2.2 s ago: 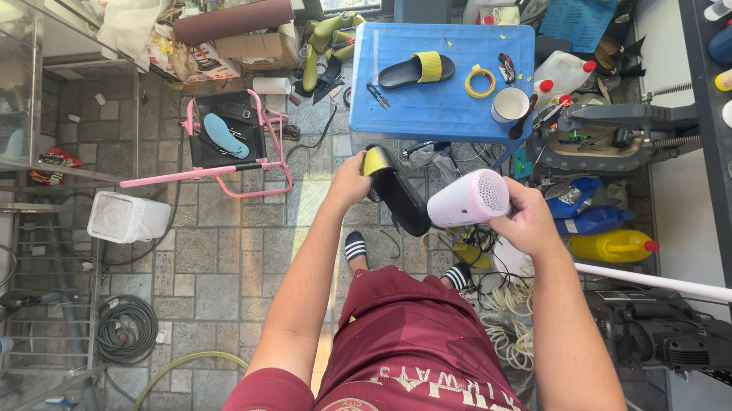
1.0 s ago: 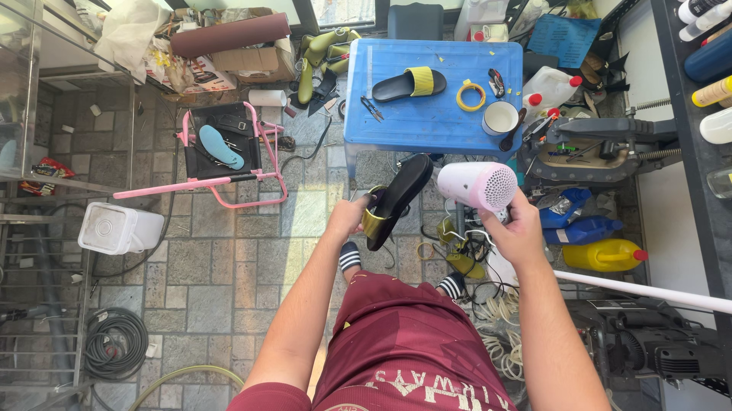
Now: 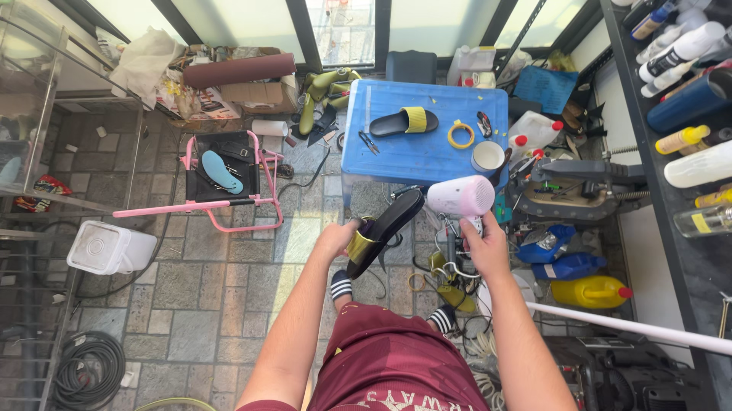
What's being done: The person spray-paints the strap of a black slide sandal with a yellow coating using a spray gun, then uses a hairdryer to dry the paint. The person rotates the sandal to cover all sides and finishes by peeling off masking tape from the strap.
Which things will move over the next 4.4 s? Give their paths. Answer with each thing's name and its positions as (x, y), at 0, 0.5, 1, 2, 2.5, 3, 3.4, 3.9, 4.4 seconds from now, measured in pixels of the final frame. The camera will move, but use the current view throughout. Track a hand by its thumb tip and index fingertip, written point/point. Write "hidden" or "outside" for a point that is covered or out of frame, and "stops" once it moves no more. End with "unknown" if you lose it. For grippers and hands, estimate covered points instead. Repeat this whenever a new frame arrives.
black slide sandal with yellow strap: (384, 231) (384, 222) (379, 253) (385, 244) (385, 216) stops
pink and white hairdryer: (462, 198) (449, 201) (438, 232) (445, 226) (464, 183) (442, 199) (446, 193) (435, 200) (416, 219)
left hand: (358, 221)/(349, 241) (359, 211)/(352, 234) (360, 240)/(352, 262) (362, 232)/(355, 254) (360, 206)/(352, 230) stops
right hand: (463, 221)/(465, 213) (448, 226)/(456, 213) (442, 254)/(445, 241) (452, 246)/(452, 229) (466, 213)/(483, 201) (448, 223)/(463, 206) (449, 219)/(458, 202) (443, 224)/(450, 207) (434, 238)/(439, 217)

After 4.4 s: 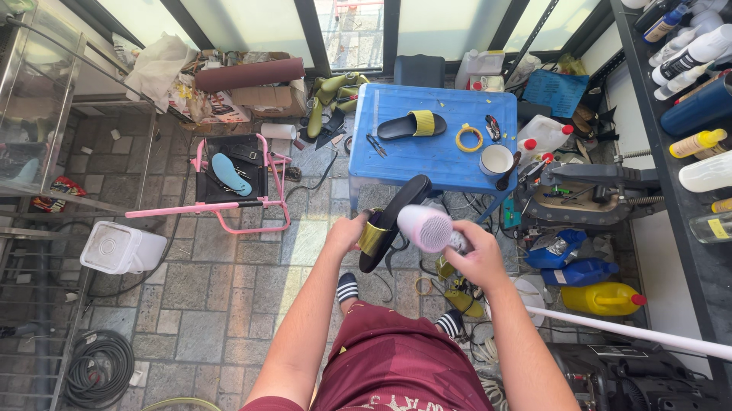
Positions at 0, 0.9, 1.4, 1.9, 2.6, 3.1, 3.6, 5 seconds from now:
black slide sandal with yellow strap: (390, 223) (388, 220) (388, 221) (387, 220) (386, 205) (389, 206) (393, 211) (394, 211)
pink and white hairdryer: (427, 228) (430, 211) (418, 228) (419, 221) (426, 239) (428, 207) stops
left hand: (369, 210)/(359, 234) (367, 208)/(358, 231) (368, 210)/(359, 233) (366, 211)/(362, 233) (362, 206)/(379, 235) (368, 207)/(373, 227) (373, 207)/(377, 230) (373, 208)/(376, 233)
right hand: (445, 247)/(450, 226) (443, 238)/(450, 217) (435, 249)/(438, 231) (433, 240)/(438, 223) (446, 250)/(441, 231) (442, 229)/(444, 211) stops

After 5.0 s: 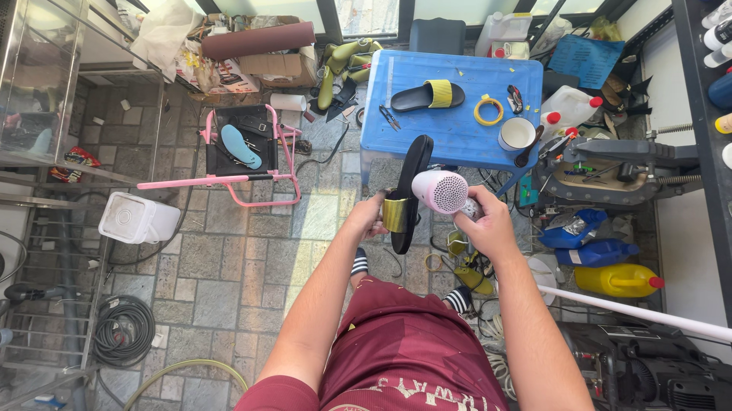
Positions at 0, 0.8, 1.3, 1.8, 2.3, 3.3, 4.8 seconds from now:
black slide sandal with yellow strap: (406, 194) (397, 184) (387, 185) (400, 189) (419, 203) (412, 204) (401, 188)
pink and white hairdryer: (441, 192) (440, 213) (462, 223) (456, 229) (420, 225) (467, 203) (457, 202)
left hand: (384, 190)/(387, 216) (372, 189)/(388, 217) (370, 188)/(343, 177) (384, 192)/(373, 193) (404, 208)/(384, 207) (393, 234)/(394, 198) (388, 223)/(384, 187)
right hand: (456, 214)/(460, 197) (454, 227)/(458, 210) (469, 240)/(474, 213) (445, 242)/(448, 220) (426, 234)/(424, 225) (465, 215)/(468, 201) (461, 222)/(466, 204)

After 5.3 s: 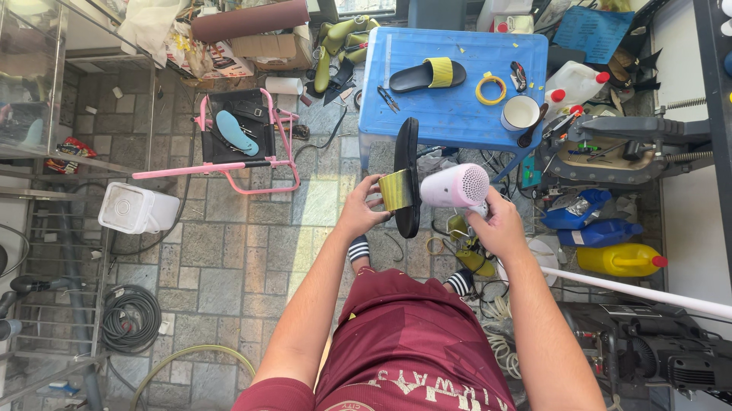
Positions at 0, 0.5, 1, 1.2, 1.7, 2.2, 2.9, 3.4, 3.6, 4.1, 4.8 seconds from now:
pink and white hairdryer: (456, 187) (455, 196) (455, 202) (458, 198) (461, 200) (458, 195) (453, 202) (450, 202) (450, 205) (455, 175) (457, 168)
right hand: (468, 211)/(468, 188) (473, 215)/(468, 192) (471, 223)/(466, 199) (472, 220)/(469, 197) (473, 221)/(473, 193) (469, 222)/(471, 192) (466, 224)/(466, 198) (463, 222)/(466, 200) (464, 224)/(465, 202) (461, 198)/(469, 182) (463, 193)/(471, 178)

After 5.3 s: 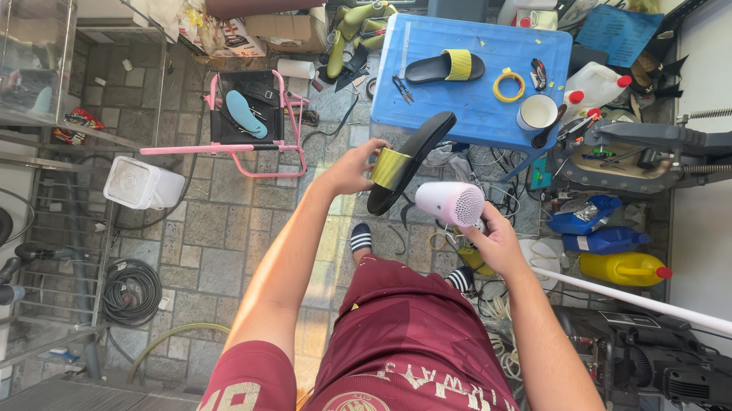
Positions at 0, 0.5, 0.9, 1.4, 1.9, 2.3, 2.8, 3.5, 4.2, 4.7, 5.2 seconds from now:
black slide sandal with yellow strap: (408, 162) (391, 183) (385, 184) (387, 175) (393, 172) (392, 171) (392, 176) stops
pink and white hairdryer: (451, 203) (470, 179) (441, 193) (449, 193) (454, 185) (450, 188) (455, 186) (463, 180) (470, 176) (463, 183) (468, 186)
left hand: (376, 184)/(390, 147) (356, 198)/(375, 166) (364, 201)/(369, 165) (376, 193)/(369, 161) (381, 190)/(372, 155) (381, 189)/(372, 155) (383, 187)/(368, 158) (387, 195)/(379, 158) (388, 186)/(371, 159) (389, 180)/(371, 165) (391, 176)/(367, 165)
right hand: (461, 227)/(462, 202) (470, 206)/(477, 186) (446, 220)/(450, 203) (455, 217)/(459, 195) (458, 209)/(462, 187) (455, 210)/(458, 188) (459, 210)/(463, 188) (466, 206)/(467, 191) (469, 203)/(474, 187) (464, 208)/(470, 190) (463, 210)/(473, 187)

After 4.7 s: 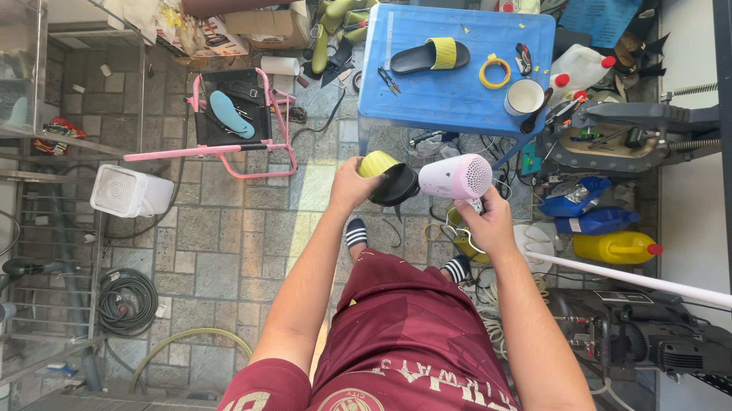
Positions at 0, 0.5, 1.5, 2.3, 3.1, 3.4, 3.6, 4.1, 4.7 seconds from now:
black slide sandal with yellow strap: (389, 179) (388, 176) (370, 175) (379, 180) (381, 175) (380, 175) (383, 179) (386, 185) (388, 185)
pink and white hairdryer: (457, 178) (463, 181) (458, 182) (455, 178) (446, 189) (426, 206) (421, 205) (442, 180) (453, 174)
left hand: (384, 177)/(365, 162) (385, 173)/(361, 162) (369, 154)/(358, 160) (366, 155)/(364, 170) (372, 156)/(370, 167) (370, 159)/(375, 162) (371, 162)/(379, 166) (377, 168)/(385, 173) (380, 166)/(384, 172)
right hand: (460, 203)/(465, 184) (459, 205)/(468, 181) (457, 206)/(467, 194) (450, 203)/(459, 177) (447, 212)/(455, 191) (439, 226)/(440, 209) (439, 223)/(440, 202) (450, 205)/(457, 185) (455, 198)/(462, 182)

